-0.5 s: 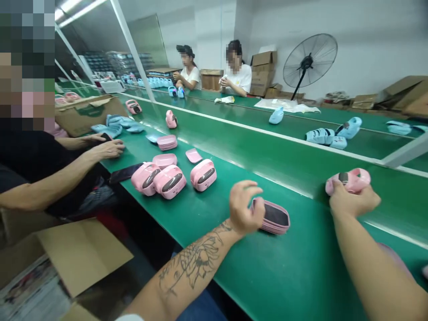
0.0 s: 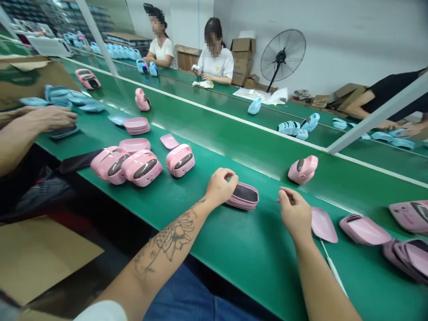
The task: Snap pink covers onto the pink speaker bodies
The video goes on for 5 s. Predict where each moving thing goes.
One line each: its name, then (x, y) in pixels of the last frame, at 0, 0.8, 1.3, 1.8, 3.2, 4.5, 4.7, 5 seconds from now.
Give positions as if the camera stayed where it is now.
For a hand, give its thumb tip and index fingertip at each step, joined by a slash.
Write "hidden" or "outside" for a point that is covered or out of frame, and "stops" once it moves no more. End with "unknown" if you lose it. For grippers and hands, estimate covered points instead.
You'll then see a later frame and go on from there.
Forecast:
pink speaker with handle: (142, 168) (140, 169) (143, 210) (232, 250) (245, 255) (244, 266) stops
left hand: (235, 176)/(236, 177) (142, 175)/(116, 159) (135, 197)/(132, 195) (233, 286)/(238, 228) (265, 272)/(267, 245) (259, 285)/(258, 239) (263, 293)/(262, 247) (257, 291)/(252, 239)
right hand: (283, 189)/(283, 187) (308, 228)/(308, 220) (236, 280)/(235, 264) (229, 283)/(249, 247) (243, 290)/(266, 240) (239, 314)/(269, 250) (240, 312)/(265, 249) (244, 308)/(265, 254)

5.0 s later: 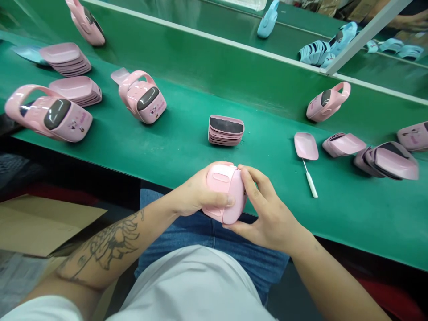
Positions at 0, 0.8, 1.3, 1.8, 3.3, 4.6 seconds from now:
pink speaker with handle: (223, 192) (226, 194) (227, 191) (226, 191) (223, 188) (239, 185)
left hand: (235, 202)/(233, 168) (240, 201)/(237, 170) (243, 195)/(239, 173) (243, 192)/(239, 173) (224, 211)/(222, 155) (220, 187)/(228, 166)
right hand: (226, 219)/(242, 170) (223, 232)/(242, 170) (223, 233)/(242, 166) (224, 231)/(245, 166) (252, 216)/(258, 172) (253, 212)/(247, 174)

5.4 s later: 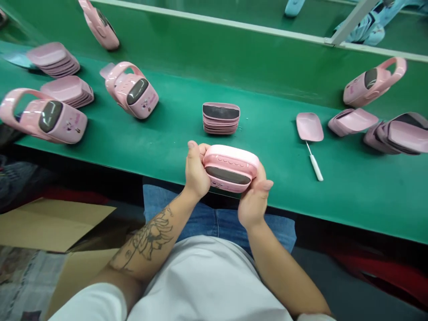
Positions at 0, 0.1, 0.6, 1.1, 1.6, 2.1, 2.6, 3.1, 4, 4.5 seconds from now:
pink speaker with handle: (230, 169) (233, 169) (227, 169) (247, 172) (236, 175) (222, 173) (222, 166) (225, 170) (232, 147) (237, 162)
left hand: (187, 133)/(216, 156) (191, 136)/(217, 156) (190, 138)/(220, 155) (225, 177)/(233, 149) (242, 203)/(237, 152) (234, 203)/(231, 150) (239, 202)/(236, 152) (213, 146)/(238, 143) (217, 144)/(237, 141) (230, 154)/(239, 145)
right hand: (254, 178)/(239, 154) (266, 177)/(244, 153) (274, 174)/(245, 157) (277, 164)/(248, 143) (263, 173)/(268, 144) (230, 190)/(223, 160) (234, 187)/(224, 160) (224, 183)/(228, 173) (223, 174)/(230, 158) (225, 176)/(233, 147)

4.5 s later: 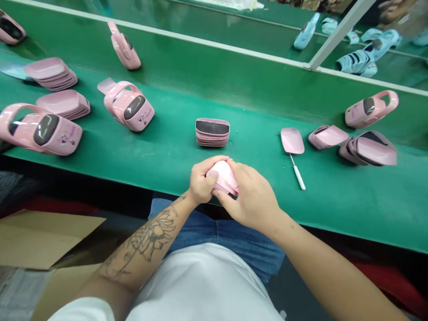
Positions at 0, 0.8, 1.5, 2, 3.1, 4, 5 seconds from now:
pink speaker with handle: (224, 179) (191, 203) (275, 98) (268, 79) (295, 70) stops
pink cover with black lining: (213, 127) (213, 127) (213, 127) (213, 127) (211, 122) (210, 122) (260, 121)
left hand: (220, 169)/(229, 159) (175, 161)/(201, 153) (190, 97)/(201, 90) (201, 136)/(204, 110) (207, 124)/(206, 106) (212, 124)/(215, 124) (174, 51)/(166, 45)
right hand: (216, 188)/(223, 161) (208, 203)/(227, 175) (263, 113)/(280, 109) (266, 85)/(279, 81) (227, 125)/(226, 126) (240, 118)/(234, 132) (288, 109)/(254, 107)

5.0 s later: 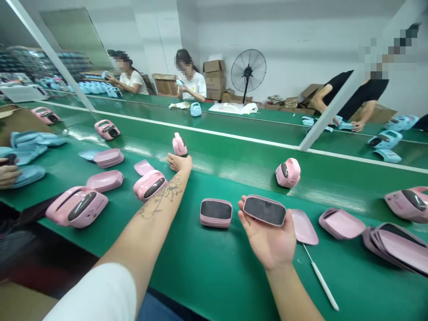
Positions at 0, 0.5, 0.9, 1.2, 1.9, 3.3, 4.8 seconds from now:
pink speaker body with handle: (179, 144) (199, 174) (234, 225) (233, 305) (209, 317) outside outside
pink cover with black lining: (265, 210) (267, 211) (343, 260) outside outside outside outside
right hand: (289, 205)/(258, 197) (295, 206)/(259, 196) (417, 284)/(307, 211) outside/(301, 284) outside/(241, 294) outside outside

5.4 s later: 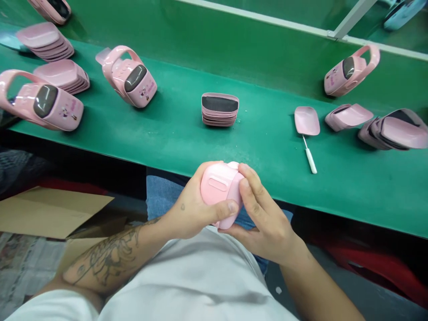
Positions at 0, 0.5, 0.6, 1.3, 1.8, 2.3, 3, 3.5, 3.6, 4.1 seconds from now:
pink speaker body with handle: (221, 193) (230, 170) (233, 176) (231, 174) (231, 162) (223, 162) (233, 167) (237, 170) (237, 168) (242, 165)
pink cover with black lining: (233, 202) (237, 182) (230, 190) (226, 192) (228, 177) (222, 177) (239, 180) (239, 184) (242, 181) (244, 177)
left hand: (238, 202)/(227, 166) (229, 199)/(221, 150) (230, 192)/(226, 155) (216, 167)/(224, 152) (201, 142)/(221, 150) (187, 133)/(211, 146) (234, 192)/(235, 149) (242, 189)/(243, 157) (243, 188)/(245, 157) (242, 186)/(250, 158)
right hand: (220, 225)/(242, 180) (262, 176)/(238, 164) (254, 181)/(247, 165) (241, 195)/(244, 163) (266, 164)/(240, 150) (264, 161)/(238, 143) (234, 181)/(241, 144) (234, 185)/(236, 154) (235, 185)/(238, 153) (236, 185)/(235, 155)

